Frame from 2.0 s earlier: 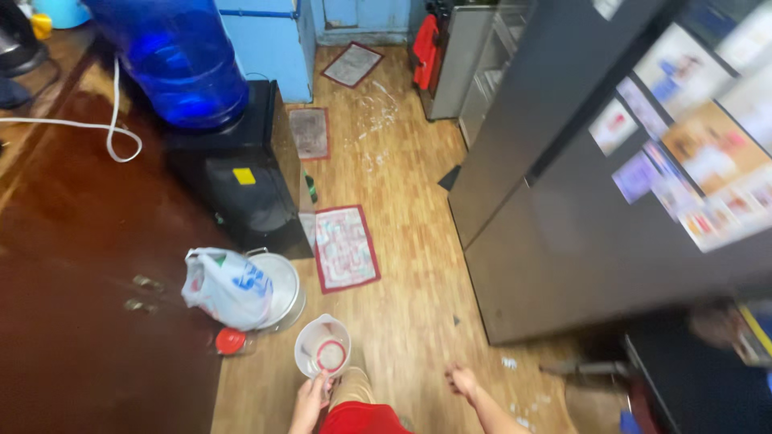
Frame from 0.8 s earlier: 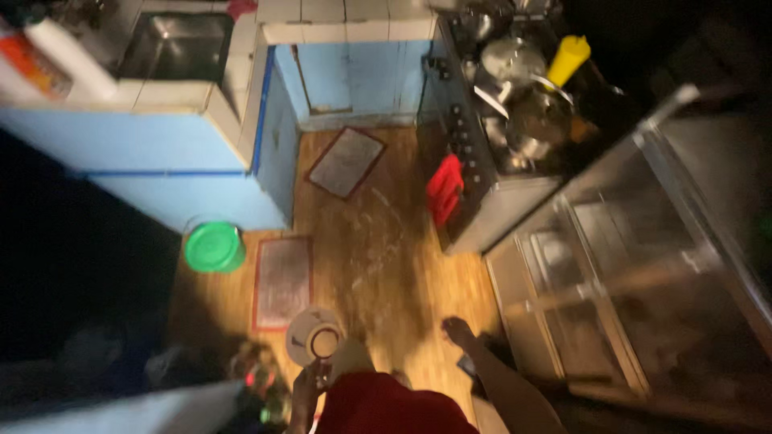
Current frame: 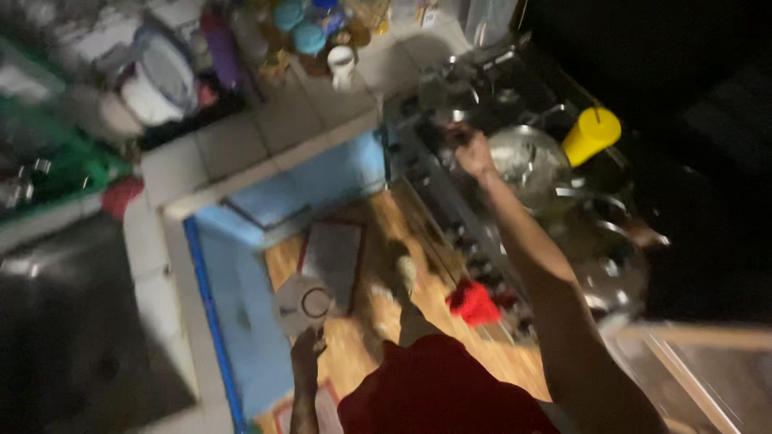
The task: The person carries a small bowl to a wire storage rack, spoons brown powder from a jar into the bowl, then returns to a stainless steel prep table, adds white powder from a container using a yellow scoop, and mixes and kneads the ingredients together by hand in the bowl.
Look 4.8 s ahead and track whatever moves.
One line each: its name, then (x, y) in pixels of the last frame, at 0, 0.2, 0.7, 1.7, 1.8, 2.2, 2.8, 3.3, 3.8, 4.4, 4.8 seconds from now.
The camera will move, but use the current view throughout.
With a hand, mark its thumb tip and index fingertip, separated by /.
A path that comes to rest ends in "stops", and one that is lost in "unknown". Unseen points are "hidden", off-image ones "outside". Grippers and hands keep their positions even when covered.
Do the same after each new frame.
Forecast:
translucent plastic measuring cup: (303, 304) (308, 261) (316, 212) (307, 200) (305, 198) (301, 196) (305, 197) (317, 193) (354, 207) outside outside
saucepan lid: (451, 92) (464, 87) (495, 128) (528, 124) (528, 117) (524, 108) (524, 108) (524, 108) (524, 108) hidden hidden
metal fork: hidden hidden hidden hidden hidden hidden (472, 120) (510, 75) (476, 176) outside outside
left hand: (313, 331)/(316, 318) (309, 272)/(318, 270) (316, 226)/(322, 227) (304, 213)/(311, 216) (304, 213)/(311, 214) (299, 212)/(307, 214) (301, 209)/(312, 218) (313, 212)/(320, 215) (335, 218)/(345, 220) outside outside
right hand: (443, 133)/(438, 120) (468, 70)/(469, 52) (510, 114)/(525, 109) (533, 121)/(540, 123) (530, 107)/(534, 110) (476, 125)/(476, 118) (484, 115)/(485, 110) (510, 75)/(511, 66) (485, 162)/(470, 155) outside outside

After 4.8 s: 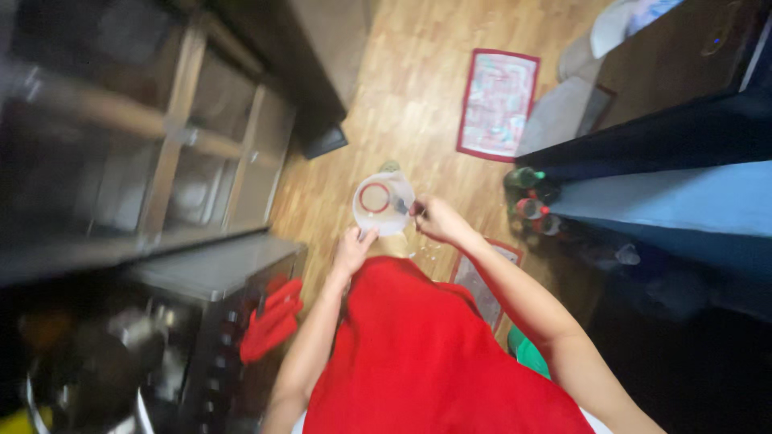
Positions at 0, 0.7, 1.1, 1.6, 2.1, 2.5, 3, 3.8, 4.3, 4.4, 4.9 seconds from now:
translucent plastic measuring cup: (384, 204) outside outside outside outside outside outside outside outside outside outside
metal fork: (407, 209) outside outside outside outside outside outside outside outside outside outside
left hand: (382, 221)/(369, 231) outside outside outside outside outside outside outside outside outside outside
right hand: (417, 216)/(411, 214) outside outside outside outside outside outside outside outside outside outside

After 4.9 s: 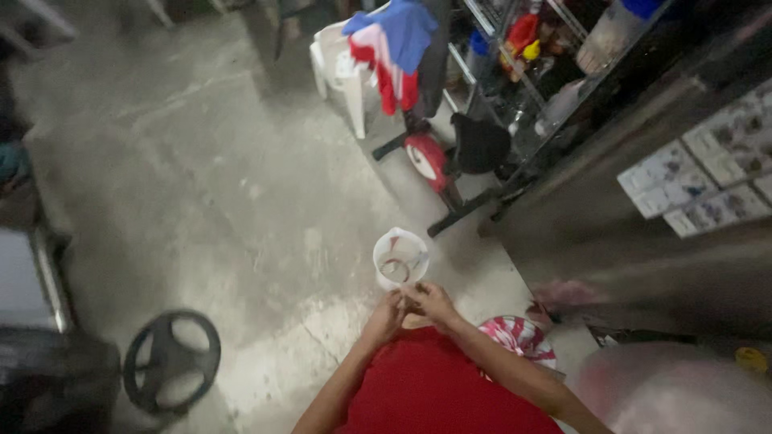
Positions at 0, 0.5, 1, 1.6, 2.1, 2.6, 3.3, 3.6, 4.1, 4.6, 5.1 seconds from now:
translucent plastic measuring cup: (401, 259) (480, 144) (492, 139) (478, 146) stops
metal fork: (404, 270) (470, 131) (491, 116) (492, 114) (492, 114) (492, 114) (492, 114) (492, 114) (492, 114) hidden hidden
large black-topped spice bottle: hidden hidden hidden outside outside (485, 5) (461, 147) (446, 161) (460, 172) (473, 165) (484, 166)
left hand: (410, 299)/(412, 287) (395, 197)/(397, 191) (399, 126)/(408, 126) outside outside (482, 15)/(498, 4) (462, 139)/(483, 141) (467, 150)/(473, 165) (484, 163)/(491, 166) (485, 134)/(489, 135) (478, 134)/(486, 135)
right hand: (406, 288)/(404, 292) (467, 158)/(466, 157) (477, 149)/(481, 151) (497, 169)/(489, 177) (472, 188)/(466, 197) (467, 100)/(496, 91) (438, 152)/(464, 152) (427, 159)/(449, 157) (449, 174)/(470, 178) (460, 172)/(493, 169) (477, 164)/(485, 156)

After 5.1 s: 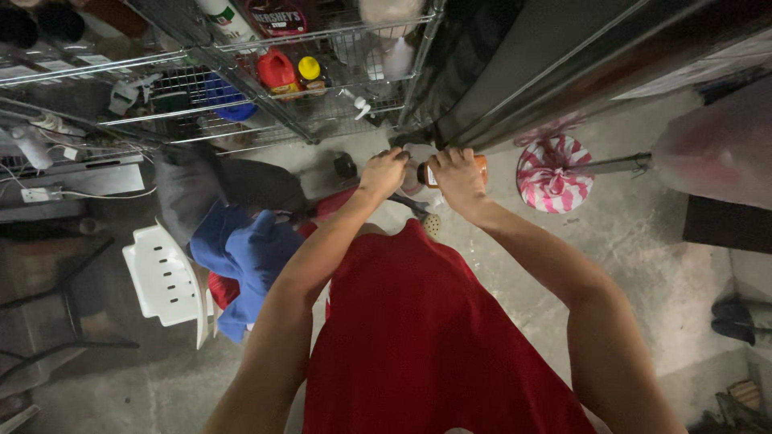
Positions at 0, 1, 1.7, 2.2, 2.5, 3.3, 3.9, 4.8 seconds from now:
large black-topped spice bottle: (455, 171) (455, 173) (475, 185) (457, 172) (459, 170) (456, 172) (357, 121) (87, 16)
left hand: (409, 163)/(412, 152) (411, 161)/(412, 153) (414, 160)/(414, 158) (413, 160)/(415, 154) (414, 159)/(416, 154) (416, 160)/(417, 155) (410, 173)/(414, 151) (288, 203)/(280, 179)
right hand: (444, 176)/(436, 162) (440, 175)/(433, 162) (464, 203)/(484, 167) (444, 176)/(435, 154) (447, 177)/(437, 156) (456, 187)/(466, 151) (360, 144)/(374, 66) (103, 38)/outside

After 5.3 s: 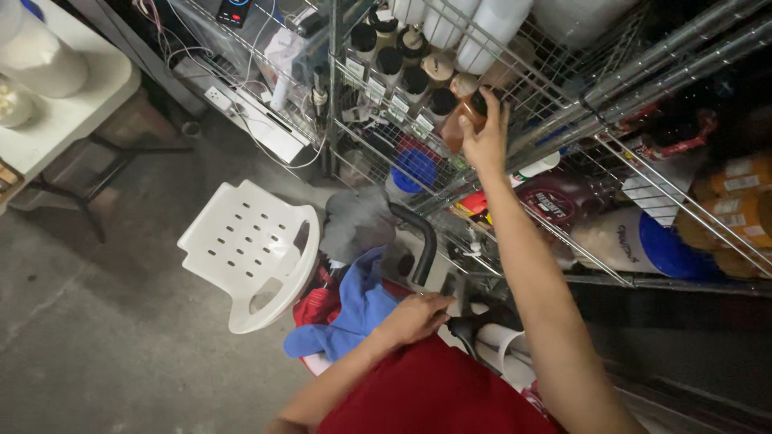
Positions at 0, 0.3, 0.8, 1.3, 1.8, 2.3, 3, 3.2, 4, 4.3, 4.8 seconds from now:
large black-topped spice bottle: (466, 119) (462, 124) (466, 123) (466, 121) (468, 123) (451, 129) stops
small glass jar of orange-brown powder: (462, 92) (462, 92) (462, 92) (462, 92) (462, 92) (462, 92) (478, 96) (483, 97) (475, 353) (494, 397) (528, 389)
orange patterned jar lid: (464, 84) (464, 84) (464, 84) (464, 84) (464, 84) (464, 84) (481, 90) (486, 92) (479, 345) (499, 395) (543, 362)
left hand: (445, 320)/(453, 301) (444, 317)/(451, 298) (444, 312)/(450, 292) (441, 313)/(447, 293) (441, 316)/(448, 295) (440, 314)/(445, 293) (437, 310)/(443, 289) (437, 299)/(443, 281) (489, 379)/(488, 337) (483, 419)/(504, 381) (534, 426)/(564, 392)
right hand: (461, 117)/(483, 85) (458, 126)/(482, 91) (455, 123)/(484, 104) (459, 126)/(483, 103) (461, 123)/(495, 94) (444, 131)/(474, 93) (447, 73)/(464, 68) (459, 81)/(485, 72) (476, 364)/(491, 340) (524, 427)/(532, 396) (580, 388)/(573, 376)

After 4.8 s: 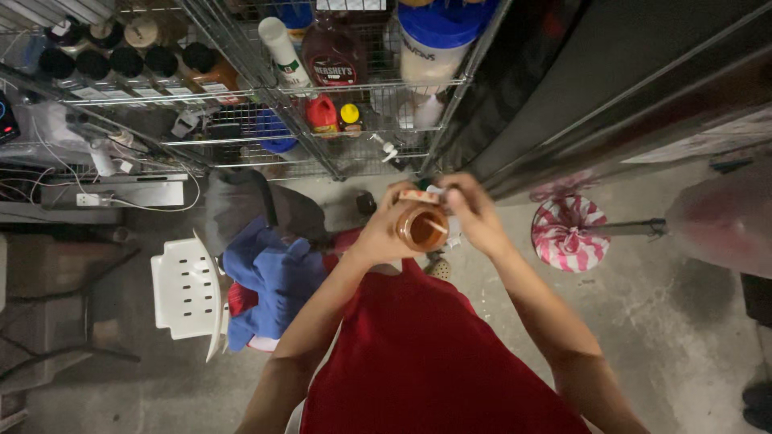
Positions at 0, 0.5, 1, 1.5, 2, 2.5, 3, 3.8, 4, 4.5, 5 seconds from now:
small glass jar of orange-brown powder: (421, 228) (426, 214) (422, 214) (423, 213) (423, 210) (426, 215) (413, 211) (417, 207) (417, 208) (395, 206) (389, 213)
orange patterned jar lid: (419, 197) (415, 184) (410, 185) (410, 185) (410, 183) (413, 188) (403, 185) (406, 183) (406, 182) (384, 184) (376, 192)
small white plastic spoon: (434, 225) (450, 208) (448, 210) (451, 210) (453, 209) (445, 216) (451, 212) (450, 209) (450, 208) (469, 209) (459, 216)
left hand: (431, 253)/(433, 208) (431, 232)/(428, 185) (427, 233)/(420, 186) (421, 232)/(414, 191) (421, 230)/(416, 188) (422, 231)/(418, 191) (412, 229)/(407, 190) (414, 225)/(411, 188) (414, 227)/(410, 188) (399, 228)/(388, 185) (393, 234)/(383, 195)
right hand: (441, 195)/(439, 190) (461, 215)/(469, 210) (470, 209)/(475, 207) (485, 211)/(486, 216) (488, 209)/(488, 216) (458, 217)/(462, 216) (477, 212)/(477, 219) (481, 210)/(479, 214) (482, 210)/(479, 215) (505, 215)/(499, 221) (469, 228)/(473, 225)

